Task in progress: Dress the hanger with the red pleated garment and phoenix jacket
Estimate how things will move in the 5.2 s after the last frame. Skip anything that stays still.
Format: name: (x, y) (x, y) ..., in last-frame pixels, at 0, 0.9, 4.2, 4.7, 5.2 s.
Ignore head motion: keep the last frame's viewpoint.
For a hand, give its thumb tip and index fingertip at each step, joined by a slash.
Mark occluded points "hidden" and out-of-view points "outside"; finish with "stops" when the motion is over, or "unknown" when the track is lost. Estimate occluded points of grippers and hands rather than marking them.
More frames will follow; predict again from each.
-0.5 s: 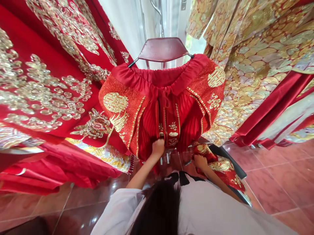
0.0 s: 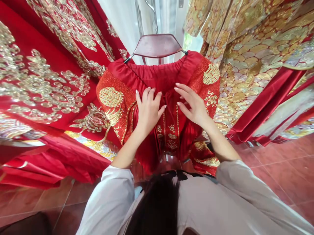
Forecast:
red pleated skirt with gold embroidery: (161, 108) (163, 107) (162, 135) (167, 131) (162, 119)
maroon hanger with black arms: (158, 46) (158, 46) (160, 45) (163, 45) (164, 44)
left hand: (163, 106)/(162, 95) (156, 114)/(159, 113) (111, 118)/(112, 120) (107, 106)/(109, 103) (62, 46)/(58, 61)
right hand: (179, 104)/(175, 91) (161, 113)/(159, 112) (240, 59)/(221, 82) (229, 63)/(230, 73) (225, 61)/(231, 71)

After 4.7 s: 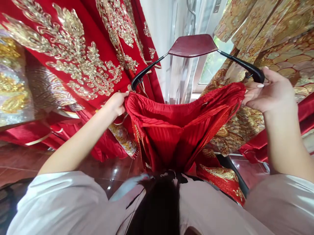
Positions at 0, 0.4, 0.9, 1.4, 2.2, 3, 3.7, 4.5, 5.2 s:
red pleated skirt with gold embroidery: (179, 127) (177, 115) (178, 119) (177, 115) (175, 107) (176, 107) (179, 106) stops
maroon hanger with black arms: (193, 46) (194, 46) (188, 46) (182, 45) (194, 44) (185, 46) stops
left hand: (131, 95)/(133, 93) (111, 39)/(107, 51) (191, 70)/(188, 72) (223, 56)/(207, 62) (203, 46)/(215, 25) (148, 42)/(134, 58) (151, 48)/(139, 63) (153, 51)/(150, 69) (168, 123)/(165, 127)
right hand: (259, 71)/(258, 81) (255, 68)/(260, 79) (245, 73)/(237, 83) unknown

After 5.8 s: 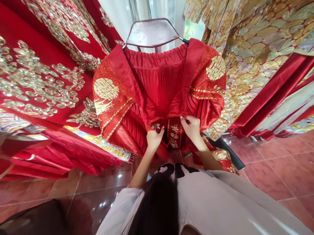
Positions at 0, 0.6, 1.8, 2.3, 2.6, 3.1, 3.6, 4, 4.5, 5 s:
red pleated skirt with gold embroidery: (161, 99) (161, 97) (159, 96) (158, 95) (162, 95) stops
left hand: (163, 128)/(161, 127) (169, 135)/(168, 138) (168, 135)/(165, 134) (167, 124)/(166, 127) unknown
right hand: (181, 118)/(187, 126) (174, 134)/(174, 135) (166, 127)/(167, 134) unknown

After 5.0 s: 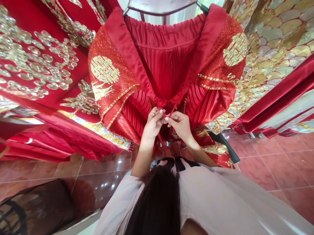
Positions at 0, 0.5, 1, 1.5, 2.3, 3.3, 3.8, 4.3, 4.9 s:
red pleated skirt with gold embroidery: (166, 82) (166, 82) (166, 82) (166, 87) (166, 90) (161, 91) (162, 93) (166, 95) (165, 93)
left hand: (166, 109)/(161, 112) (131, 124)/(129, 125) (166, 110)/(170, 116) (110, 68)/(105, 86) (163, 85)/(165, 88) (129, 48)/(131, 52) (174, 39)/(166, 51) (165, 51)/(157, 56) (162, 30)/(147, 44)
right hand: (165, 118)/(167, 120) (167, 120)/(170, 121) (167, 116)/(168, 118) (215, 72)/(216, 66) (180, 70)/(177, 75) (187, 71)/(183, 68) (170, 46)/(159, 35) (173, 49)/(173, 54) (180, 32)/(187, 47)

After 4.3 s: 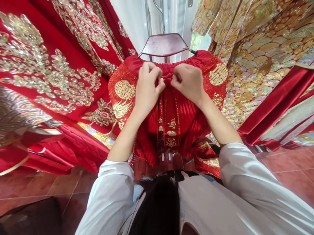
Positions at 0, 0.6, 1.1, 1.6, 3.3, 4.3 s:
left hand: (167, 78)/(161, 81) (165, 68)/(154, 74) (154, 78)/(147, 75) (142, 62)/(140, 62) (118, 64)/(115, 83) (156, 72)/(151, 84)
right hand: (173, 76)/(174, 79) (177, 66)/(183, 75) (185, 70)/(189, 75) (213, 56)/(225, 70) unknown

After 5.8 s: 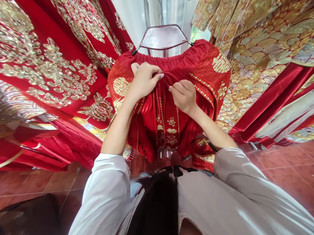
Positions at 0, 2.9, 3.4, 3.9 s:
red pleated skirt with gold embroidery: (167, 101) (163, 86) stops
red and gold phoenix jacket: (204, 157) (209, 130) (168, 139) (107, 151)
left hand: (164, 75)/(162, 82) (183, 138)/(182, 132) unknown

